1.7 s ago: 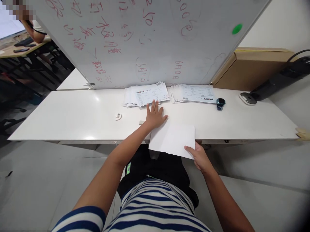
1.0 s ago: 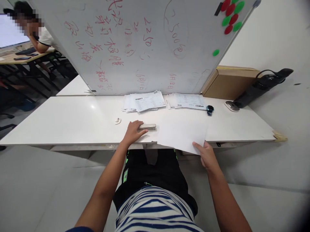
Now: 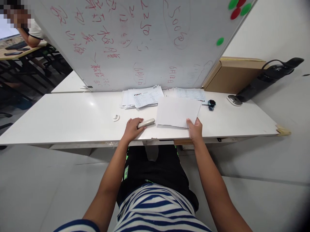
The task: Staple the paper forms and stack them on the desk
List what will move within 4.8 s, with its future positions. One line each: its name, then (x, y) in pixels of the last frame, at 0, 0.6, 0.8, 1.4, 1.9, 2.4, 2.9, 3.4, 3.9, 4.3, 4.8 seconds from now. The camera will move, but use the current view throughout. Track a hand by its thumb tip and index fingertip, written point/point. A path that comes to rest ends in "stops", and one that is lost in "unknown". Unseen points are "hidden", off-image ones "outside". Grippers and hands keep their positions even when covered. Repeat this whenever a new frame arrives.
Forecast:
paper forms with blank white back: (178, 112) (173, 108) (160, 99) (148, 96) stops
pale blue PONY forms: (193, 94) (193, 94) (193, 94) (193, 94) (193, 94) (191, 97) (191, 97) (190, 96) (189, 97) (181, 100) (169, 144)
left hand: (145, 127)/(143, 124) (145, 126)/(144, 123) (144, 125)/(144, 122) (145, 125)/(143, 122) (145, 125)/(143, 122) (145, 125)/(144, 122) (145, 125)/(144, 122) (144, 125)/(144, 122) (144, 125)/(143, 122) (143, 124)/(141, 119) (156, 146)/(160, 145)
right hand: (187, 119)/(188, 115) (182, 114)/(183, 110) (171, 101)/(172, 97) (158, 94)/(163, 84) (186, 104)/(185, 96) (182, 102)/(180, 101) (182, 102)/(181, 102) (182, 103)/(181, 102) (181, 100)/(182, 101) (188, 100)/(187, 100) (161, 158)/(158, 157)

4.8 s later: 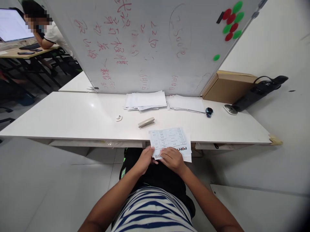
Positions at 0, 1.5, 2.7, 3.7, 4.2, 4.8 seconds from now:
pale blue PONY forms: (170, 143) (169, 145) (165, 142) (168, 150) (177, 128) (169, 124)
left hand: (157, 145)/(161, 146) (152, 148)/(151, 146) (148, 147)/(147, 145) (154, 148)/(154, 148) (156, 137)/(154, 130) (156, 126)/(155, 122)
right hand: (161, 158)/(158, 156) (188, 151)/(190, 153) (185, 149)/(187, 152) (178, 148)/(175, 148) (181, 138)/(182, 130) (183, 125)/(185, 120)

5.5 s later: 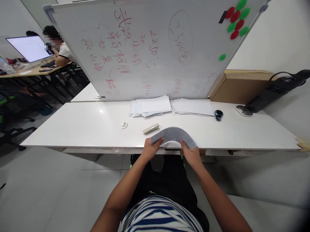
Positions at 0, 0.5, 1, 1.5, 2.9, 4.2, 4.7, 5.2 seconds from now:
pale blue PONY forms: (173, 135) (187, 149) (176, 149) (176, 149) (187, 130) (184, 135) (183, 112) (155, 106)
left hand: (163, 138)/(164, 134) (153, 130)/(157, 124) (162, 118)/(162, 117) (169, 125)/(165, 119) (152, 134)/(151, 129) (151, 135)/(151, 128) (152, 135)/(151, 131) (154, 135)/(151, 131)
right hand: (180, 139)/(179, 138) (193, 153)/(193, 150) (184, 153)/(183, 150) (183, 152)/(183, 149) (198, 137)/(200, 134) (192, 142)/(194, 141) (190, 116)/(193, 113) (163, 105)/(163, 101)

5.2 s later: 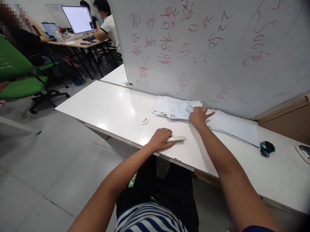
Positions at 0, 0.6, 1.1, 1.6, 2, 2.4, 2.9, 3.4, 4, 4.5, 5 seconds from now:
beige stapler: (176, 139) (178, 139) (181, 140) (182, 140) (182, 140) (182, 141) (213, 186) stops
white-backed paper forms with faint print: (235, 127) (235, 127) (237, 126) (237, 125) (239, 126) (256, 129) (218, 167) (215, 192) (207, 181) (212, 174) (222, 170)
left hand: (175, 143)/(173, 137) (175, 143)/(174, 136) (174, 142)/(174, 136) (174, 142)/(174, 135) (175, 142)/(174, 134) (176, 142)/(174, 134) (215, 207)/(217, 163) (203, 173)/(213, 162) (197, 157)/(194, 142) (209, 155)/(197, 148) (198, 143)/(193, 144)
right hand: (194, 111)/(195, 106) (223, 130)/(222, 127) (224, 128)/(225, 126) (223, 129)/(221, 128) (228, 128)/(228, 126) (270, 146)/(277, 142) (227, 185)/(236, 179) (218, 191)/(212, 179) (217, 188)/(220, 189) (231, 199)/(207, 176) (226, 195)/(224, 182)

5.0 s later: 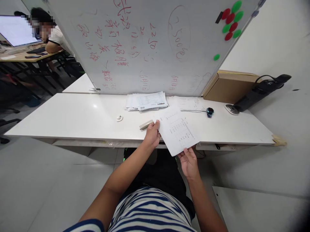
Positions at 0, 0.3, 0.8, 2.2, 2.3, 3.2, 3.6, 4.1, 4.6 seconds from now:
white-backed paper forms with faint print: (177, 131) (176, 132) (192, 133) (172, 135) (172, 135) (171, 132) (169, 134) (167, 132) (167, 132)
left hand: (159, 119)/(158, 122) (165, 121)/(158, 121) (178, 128)/(179, 120) (149, 113)/(148, 119) (148, 114)/(148, 120) (150, 120)/(150, 121) (148, 120)/(149, 123) stops
right hand: (185, 148)/(185, 142) (191, 147)/(192, 141) (207, 151)/(212, 149) (166, 147)/(159, 136) (165, 147)/(158, 136) (174, 145)/(162, 138) (170, 149)/(158, 140) (169, 148)/(158, 139) (167, 149)/(156, 139)

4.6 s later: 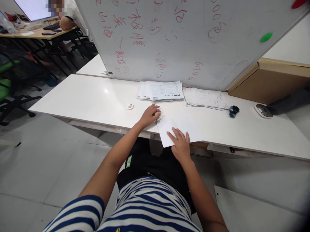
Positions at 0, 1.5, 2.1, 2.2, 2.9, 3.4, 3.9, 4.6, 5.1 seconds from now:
white-backed paper forms with faint print: (180, 127) (179, 127) (179, 127) (179, 127) (201, 129) (201, 127) (186, 108) (167, 83) (163, 89)
left hand: (159, 113)/(161, 114) (160, 114)/(161, 115) (158, 112)/(161, 114) (159, 112)/(161, 114) (156, 122)/(158, 115) (155, 121)/(155, 116) (154, 119)/(152, 116) stops
right hand: (177, 144)/(167, 133) (177, 144)/(167, 133) (177, 144)/(167, 133) (177, 144)/(167, 133) (178, 137)/(185, 124) (188, 138)/(185, 125) unknown

